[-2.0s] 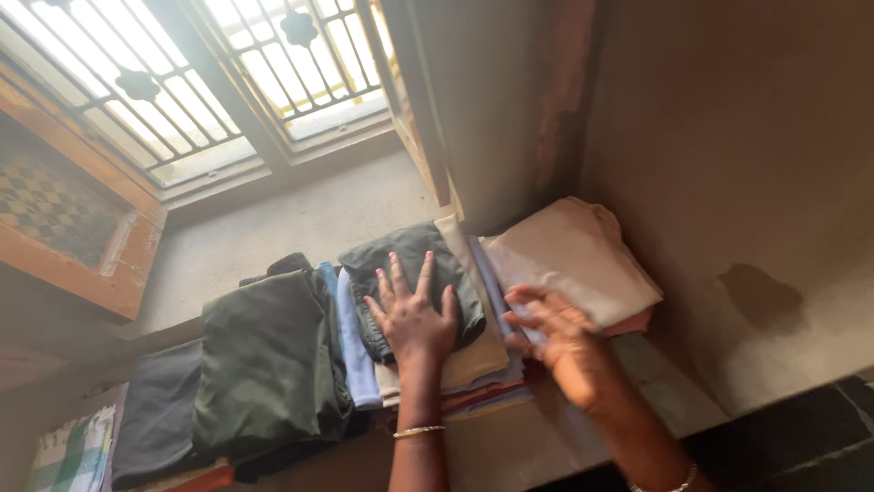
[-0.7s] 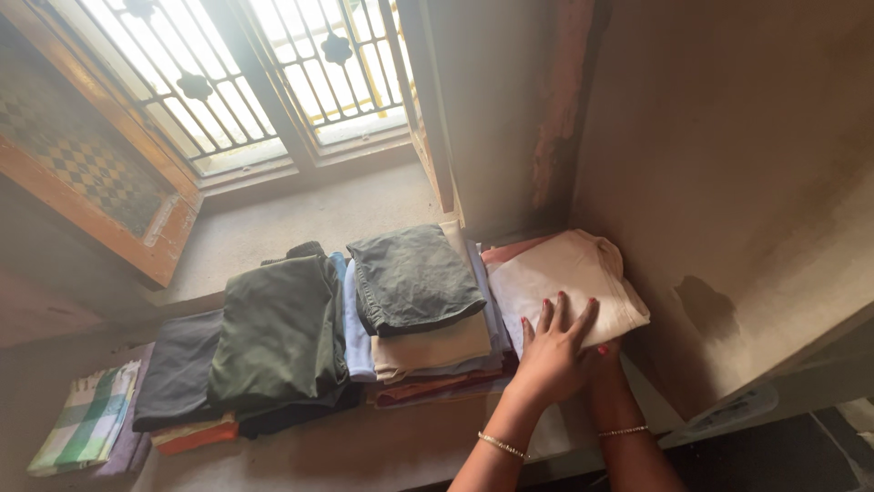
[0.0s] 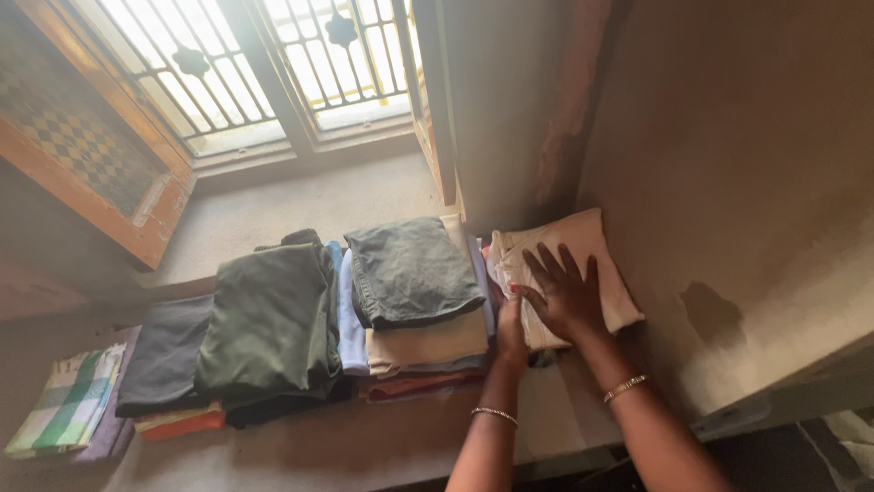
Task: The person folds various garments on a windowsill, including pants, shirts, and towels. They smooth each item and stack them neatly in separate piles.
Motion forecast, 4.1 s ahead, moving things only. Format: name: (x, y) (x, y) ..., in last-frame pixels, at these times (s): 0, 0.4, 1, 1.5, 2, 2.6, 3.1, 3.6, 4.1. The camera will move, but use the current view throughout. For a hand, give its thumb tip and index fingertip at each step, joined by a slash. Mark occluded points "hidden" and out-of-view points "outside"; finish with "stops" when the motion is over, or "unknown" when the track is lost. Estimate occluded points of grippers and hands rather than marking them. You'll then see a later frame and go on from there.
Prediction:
pale cream folded garment: (564, 273) (535, 270) (544, 268) (537, 250) (536, 247) (528, 235) (524, 234) (541, 266) hidden
salmon orange folded garment: (555, 334) (536, 340) (593, 326) (594, 278) (592, 275) (574, 258) (582, 267) (622, 308) (622, 308)
yellow and dark plaid folded shirt: hidden (558, 345) (558, 345) (558, 345) (577, 324) (580, 300) (574, 308) (710, 214) (557, 275)
left hand: (511, 286)/(489, 272) (505, 272)/(489, 256) (578, 347)/(580, 273) (563, 295)/(557, 255) (560, 289)/(555, 255) (553, 280)/(538, 252) (543, 296)/(531, 240) (565, 311)/(576, 268) (489, 253)/(500, 255)
right hand: (518, 290)/(523, 251) (543, 310)/(549, 269) (616, 327)/(618, 312) (603, 337)/(607, 322) (586, 305)/(588, 289) (569, 280)/(579, 268) (563, 288)/(562, 275) (697, 256)/(702, 239) (585, 271)/(563, 266)

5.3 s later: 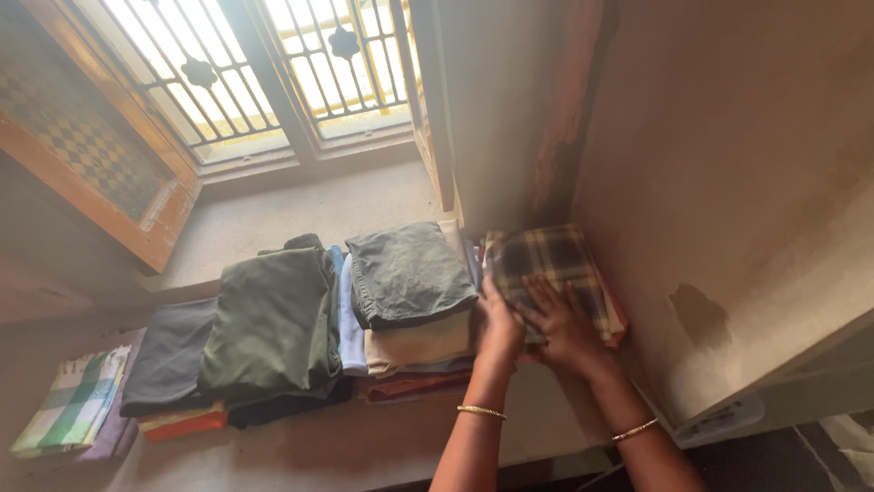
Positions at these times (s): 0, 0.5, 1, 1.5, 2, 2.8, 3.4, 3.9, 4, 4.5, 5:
pale cream folded garment: hidden hidden hidden hidden hidden hidden (599, 282) (592, 279) (593, 282) (583, 262) hidden
salmon orange folded garment: (617, 320) (617, 320) (617, 320) (617, 320) (617, 320) (617, 320) (627, 296) (622, 299) (623, 301) (601, 299) hidden
yellow and dark plaid folded shirt: (546, 280) (546, 287) (546, 287) (546, 287) (546, 287) (546, 287) (544, 262) (541, 267) (541, 265) (530, 253) (520, 346)
bright pink folded garment: (601, 324) (601, 324) (601, 324) (601, 324) (601, 324) (601, 324) (601, 324) (571, 338) (578, 331) (591, 338) (643, 304)
left hand: (515, 308)/(491, 268) (542, 289)/(519, 259) (502, 230)/(497, 219) (492, 231)/(488, 235) (531, 266)/(521, 238) (527, 286)/(519, 249) (586, 310)/(569, 262) (579, 311)/(566, 263) (580, 316)/(561, 264) (553, 299)/(545, 251) (590, 354)/(583, 303)
right hand: (530, 360)/(511, 298) (538, 279)/(535, 245) (552, 283)/(565, 251) (549, 280)/(560, 252) (547, 273)/(556, 244) (551, 276)/(555, 253) (638, 344)/(625, 340) (581, 296)/(580, 289) (577, 283)/(579, 277) (582, 339)/(594, 340) (673, 308)/(676, 286)

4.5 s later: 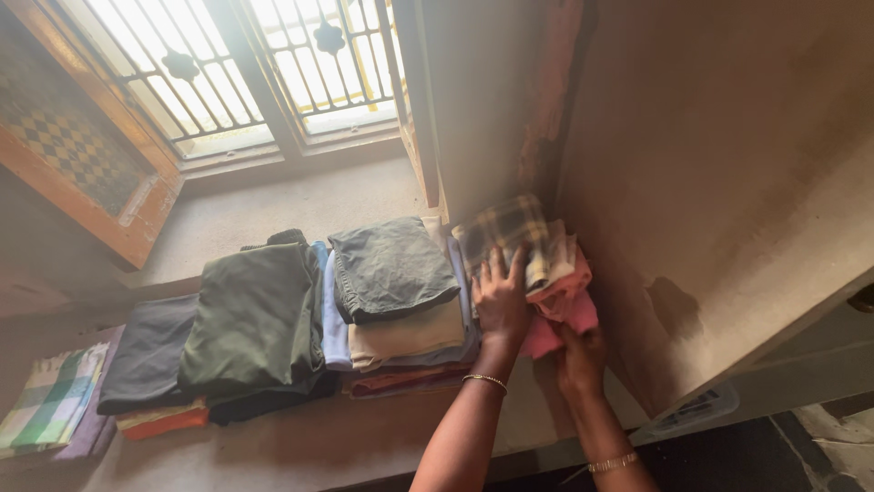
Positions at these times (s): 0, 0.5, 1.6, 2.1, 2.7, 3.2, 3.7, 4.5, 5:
yellow and dark plaid folded shirt: (503, 241) (483, 329) (483, 329) (483, 329) (483, 329) (483, 329) (483, 329) (483, 329) hidden
bright pink folded garment: (560, 323) (609, 281) (517, 278) (511, 281) (499, 269) (514, 263) (511, 267) (516, 262) (506, 295)
left hand: (531, 288)/(523, 240) (566, 341)/(560, 291) (479, 257)/(474, 242) (481, 262)/(479, 245) (485, 256)/(457, 229) (486, 273)/(499, 240) (483, 251)/(459, 227) (499, 262)/(465, 234) (502, 292)/(470, 257)
right hand: (559, 326)/(571, 328) (638, 293)/(642, 273) (567, 294)/(589, 266) (524, 234)/(518, 220) (514, 222)/(510, 207) (506, 263)/(526, 230) (520, 287)/(541, 260) (569, 237)/(572, 218) (508, 273)/(521, 242)

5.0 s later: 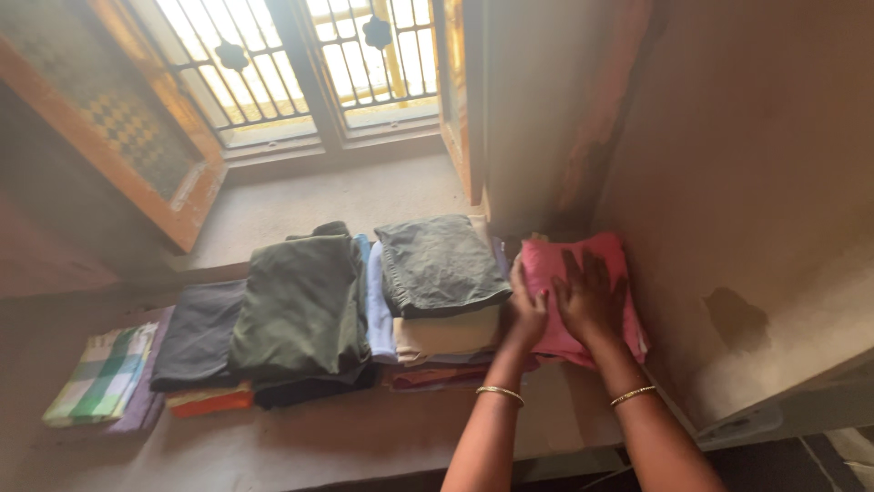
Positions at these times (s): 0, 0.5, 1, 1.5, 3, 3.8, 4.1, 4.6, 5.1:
bright pink folded garment: (580, 298) (548, 349) stops
dark grey-green folded shorts: (441, 265) (441, 265) (419, 264) (428, 270) (501, 265) (567, 280) stops
left hand: (547, 296)/(515, 259) (451, 287)/(440, 264) (426, 315)/(408, 276) (408, 310)/(372, 286) (414, 308)/(377, 281) (427, 312)/(402, 284) (426, 311)/(403, 284) (516, 289)/(515, 263) (561, 289)/(539, 250)
right hand: (555, 277)/(570, 246) (470, 258)/(479, 243) (431, 261)/(444, 236) (445, 255)/(472, 240) (547, 240)/(547, 247) (594, 277)/(604, 253) (592, 230)/(604, 216) (531, 286)/(549, 250) (543, 292)/(553, 253)

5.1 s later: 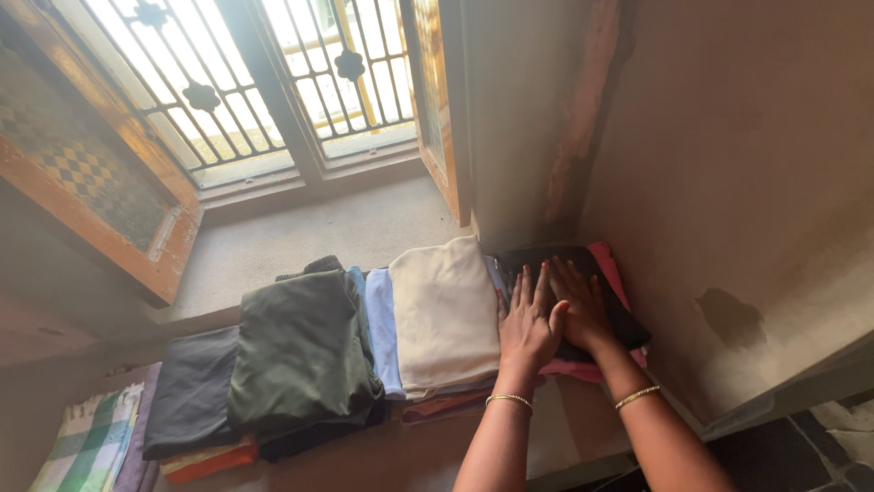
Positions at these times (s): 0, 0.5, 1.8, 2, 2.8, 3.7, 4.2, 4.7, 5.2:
beige folded trousers: (445, 314) (445, 314) (445, 314) (445, 314) (445, 314) (444, 313) (446, 311) (541, 245) (552, 269)
left hand: (567, 302)/(541, 266) (558, 310)/(533, 265) (505, 309)/(479, 270) (497, 315)/(478, 288) (407, 334)/(382, 317) (406, 362)/(377, 337) (419, 351)/(365, 326) (416, 352)/(364, 328) (397, 339)/(372, 328)
right hand: (544, 305)/(550, 266) (571, 311)/(586, 272) (562, 362)/(553, 310) (569, 363)/(553, 299) (454, 388)/(450, 313) (419, 370)/(424, 322) (420, 370)/(431, 314) (592, 252)/(582, 242) (595, 287)/(643, 278)

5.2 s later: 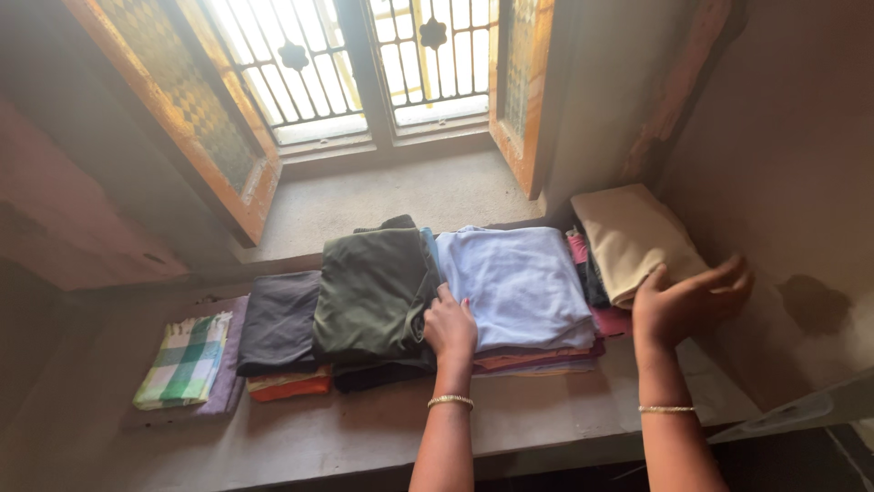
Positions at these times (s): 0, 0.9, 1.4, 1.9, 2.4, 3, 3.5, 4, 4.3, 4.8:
beige folded trousers: (636, 243) (632, 271) stops
light blue folded garment: (513, 287) (497, 289) (631, 207) (654, 233) (668, 239) stops
mauve folded garment: (533, 351) (533, 351) (533, 351) (533, 351) (533, 351) (533, 351) (548, 274) (483, 265) (409, 279) (377, 319)
left hand: (467, 302)/(444, 289) (453, 286)/(495, 270) (591, 188)/(607, 171) (605, 241)/(588, 226) (494, 293)/(489, 278) (438, 286)/(459, 272) (447, 287)/(455, 273) (450, 285)/(481, 285) (363, 285)/(390, 264) (273, 322)/(266, 315)
right hand: (678, 265)/(733, 258) (513, 305)/(503, 291) (713, 230)/(726, 227) (699, 263)/(693, 236) (511, 344)/(510, 299) (468, 369)/(468, 317) (594, 279)/(573, 273) (488, 305)/(477, 288) (430, 354)/(410, 333) (468, 366)/(474, 315)

